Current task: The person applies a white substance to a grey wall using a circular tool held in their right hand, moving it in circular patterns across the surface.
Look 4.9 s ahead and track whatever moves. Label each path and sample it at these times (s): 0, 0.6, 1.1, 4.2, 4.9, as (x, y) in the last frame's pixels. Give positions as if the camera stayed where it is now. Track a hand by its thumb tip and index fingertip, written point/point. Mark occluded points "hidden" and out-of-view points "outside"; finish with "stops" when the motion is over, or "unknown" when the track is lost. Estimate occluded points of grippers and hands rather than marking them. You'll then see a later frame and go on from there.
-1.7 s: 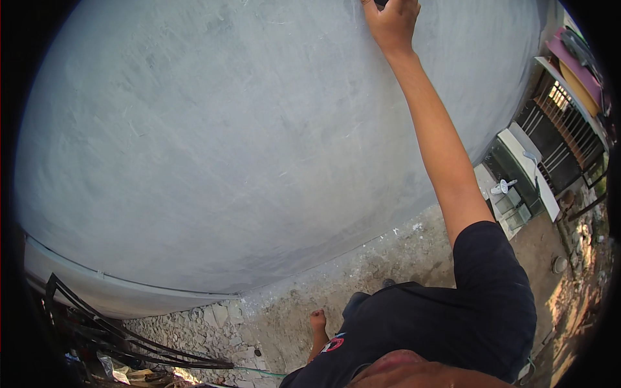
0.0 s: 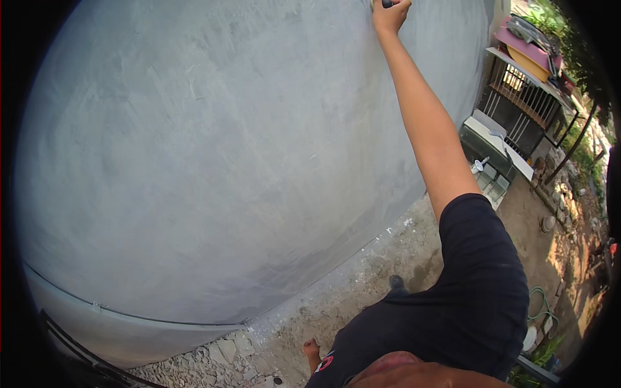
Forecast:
round black and yellow sanding pad: (387, 3) (379, 5) (376, 13) hidden hidden
left hand: (312, 337)/(313, 341) (311, 332)/(312, 336) (315, 333)/(315, 337) (350, 274)/(402, 310) (357, 262)/(421, 298)
right hand: outside outside/(390, 2) (367, 6)/(385, 9) (412, 343)/(412, 289) unknown

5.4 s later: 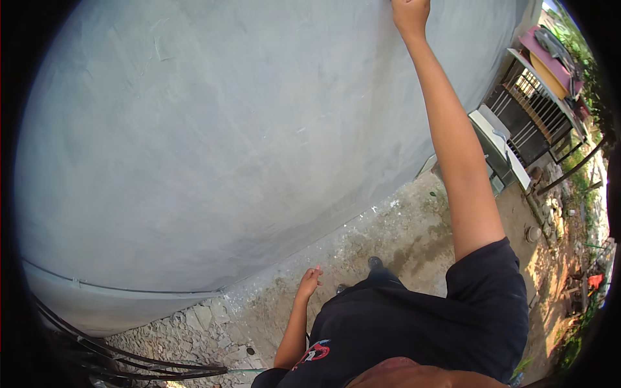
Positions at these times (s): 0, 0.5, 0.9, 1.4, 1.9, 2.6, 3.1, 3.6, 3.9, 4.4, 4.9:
round black and yellow sanding pad: hidden outside outside outside outside (367, 21) (379, 28) (383, 42) hidden hidden hidden
left hand: (318, 266)/(320, 274) (324, 308)/(316, 303) (347, 255)/(344, 261) (348, 272)/(345, 277) (328, 294)/(328, 298) (305, 309)/(306, 312) (303, 314)/(305, 318) (299, 314)/(301, 316) (303, 321)/(306, 324) (304, 315)/(306, 318) (299, 309)/(301, 312)
right hand: outside outside outside outside outside (351, 25)/(380, 17) (360, 24)/(388, 25) (369, 35)/(389, 35) (347, 45)/(372, 40) (378, 53)/(398, 54) (371, 61)/(390, 65)

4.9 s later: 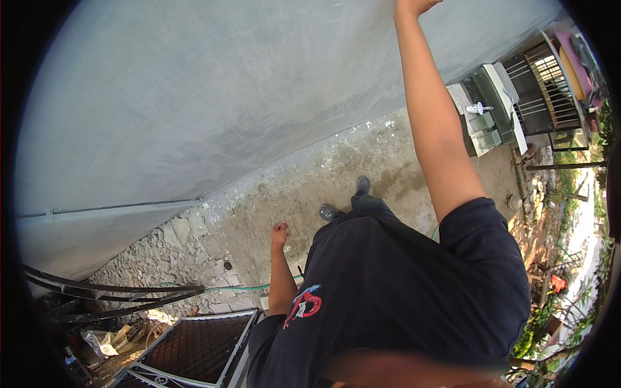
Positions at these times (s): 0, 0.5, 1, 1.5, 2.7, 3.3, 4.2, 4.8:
round black and yellow sanding pad: hidden outside (386, 4) (406, 11) (420, 20) (413, 21) (434, 14) (455, 7)
left hand: (284, 220)/(286, 224) (293, 225)/(293, 229) (287, 239)/(289, 242) (284, 236)/(285, 238) (297, 215)/(296, 220) (330, 204)/(330, 210) (329, 203)/(328, 208) (336, 219)/(333, 218)
right hand: outside outside outside/(396, 6) (401, 2)/(413, 15) (410, 18)/(427, 20) (400, 24)/(416, 19) (423, 16)/(439, 12) (448, 6)/(460, 6)

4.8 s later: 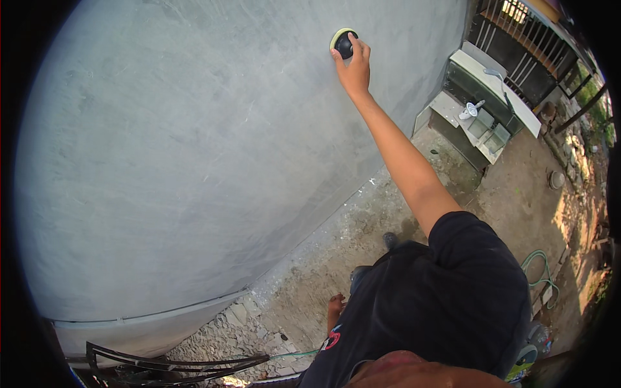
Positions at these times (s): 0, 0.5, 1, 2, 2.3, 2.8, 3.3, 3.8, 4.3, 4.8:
round black and yellow sanding pad: (344, 44) (356, 41) (357, 35) (368, 27) (358, 20) (366, 17) (372, 4) outside outside outside
left hand: (345, 294)/(345, 291) (337, 278)/(339, 281) (338, 287)/(339, 287) (335, 279)/(337, 280) (342, 283)/(341, 282) (340, 284)/(340, 281) (339, 282)/(337, 279) (343, 281)/(341, 278) (335, 272)/(338, 275) (338, 279)/(340, 280)
right hand: (333, 51)/(351, 35) (343, 48)/(362, 33) (344, 38)/(363, 27) (355, 26)/(375, 21) (345, 19)/(364, 13) (352, 16)/(369, 8) (359, 4)/outside outside outside outside

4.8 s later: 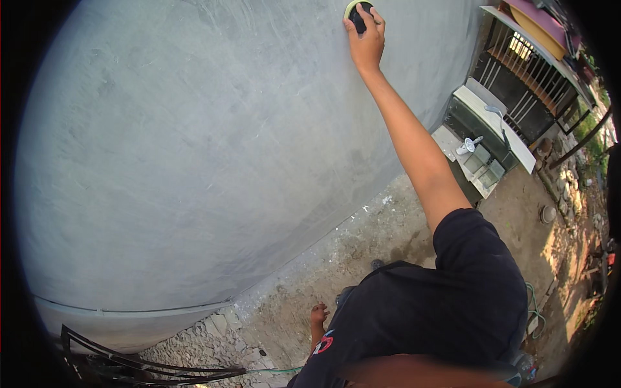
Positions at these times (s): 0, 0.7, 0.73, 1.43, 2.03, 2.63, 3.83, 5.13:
round black and yellow sanding pad: (360, 16) (365, 0) outside (352, 13) (397, 46) (396, 60) (297, 261) (322, 261)
left hand: (322, 302)/(324, 303) (331, 306)/(329, 304) (329, 303)/(328, 301) (325, 301)/(326, 302) (323, 300)/(326, 301) (316, 302)/(319, 303) (290, 284)/(303, 269) (299, 268)/(319, 251)
right hand: (349, 19)/(362, 5) (345, 10)/outside (350, 5)/outside (338, 16)/outside (393, 39)/(406, 38) (398, 62)/(404, 55) (303, 254)/(298, 258) (325, 246)/(320, 257)

